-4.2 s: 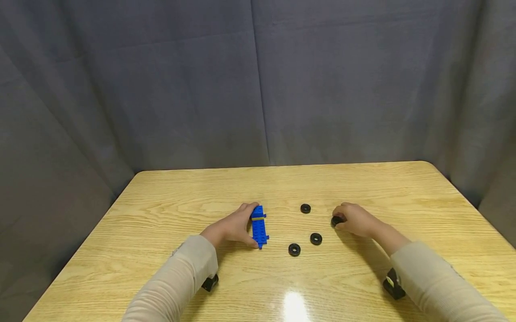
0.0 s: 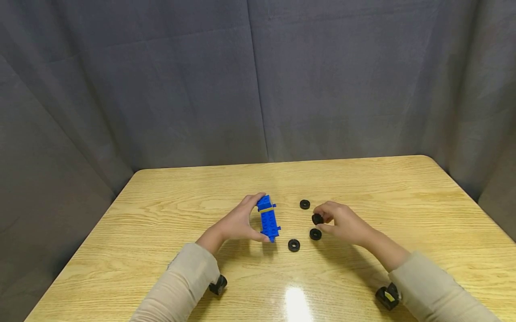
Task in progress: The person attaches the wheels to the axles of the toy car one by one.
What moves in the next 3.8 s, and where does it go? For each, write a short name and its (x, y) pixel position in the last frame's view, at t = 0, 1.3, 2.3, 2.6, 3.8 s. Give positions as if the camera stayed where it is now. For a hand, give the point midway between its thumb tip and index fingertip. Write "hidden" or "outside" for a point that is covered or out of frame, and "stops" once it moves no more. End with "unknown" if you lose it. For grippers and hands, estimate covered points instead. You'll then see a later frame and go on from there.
blue toy car chassis: (268, 218) (273, 219) (275, 219) stops
black toy wheel: (318, 219) (310, 220) (305, 222) (303, 222) (299, 225)
left hand: (269, 212) (273, 213) (276, 212) (276, 212) (280, 211)
right hand: (313, 217) (305, 219) (301, 220) (299, 220) (296, 223)

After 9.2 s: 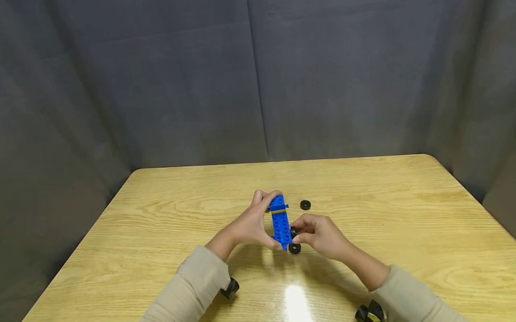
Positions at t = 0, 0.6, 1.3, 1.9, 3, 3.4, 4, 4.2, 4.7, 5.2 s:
blue toy car chassis: (280, 222) (282, 217) (278, 216) (274, 219) (272, 221) stops
black toy wheel: (293, 233) (295, 228) (292, 227) (288, 231) (284, 231) stops
right hand: (290, 230) (292, 225) (293, 222) (304, 220) (314, 220) (313, 224) (311, 230) (311, 231) (311, 232) (307, 227)

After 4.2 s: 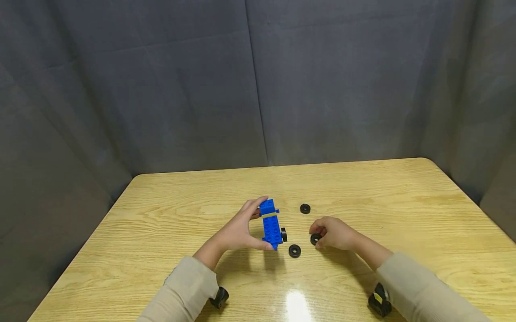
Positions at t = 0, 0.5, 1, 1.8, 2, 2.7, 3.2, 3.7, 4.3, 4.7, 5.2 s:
blue toy car chassis: (271, 224) (271, 224) (269, 223) (271, 224) (272, 224) (275, 227) (276, 227) (278, 226) (280, 228) (282, 228) (286, 230)
black toy wheel: (284, 234) (284, 235) (282, 233) (284, 234) (285, 234) (289, 237) (290, 238) (291, 236) (294, 238) (295, 240) (299, 242)
black toy wheel: (316, 239) (315, 238) (312, 234) (310, 223) (309, 222) (307, 218) (305, 215) (302, 212) (298, 214) stops
left hand: (272, 216) (273, 217) (271, 216) (272, 216) (272, 217) (276, 219) (277, 219) (278, 218) (280, 219) (281, 220) (285, 221)
right hand: (311, 235) (310, 236) (307, 231) (304, 221) (304, 219) (303, 217) (301, 213) (299, 211) stops

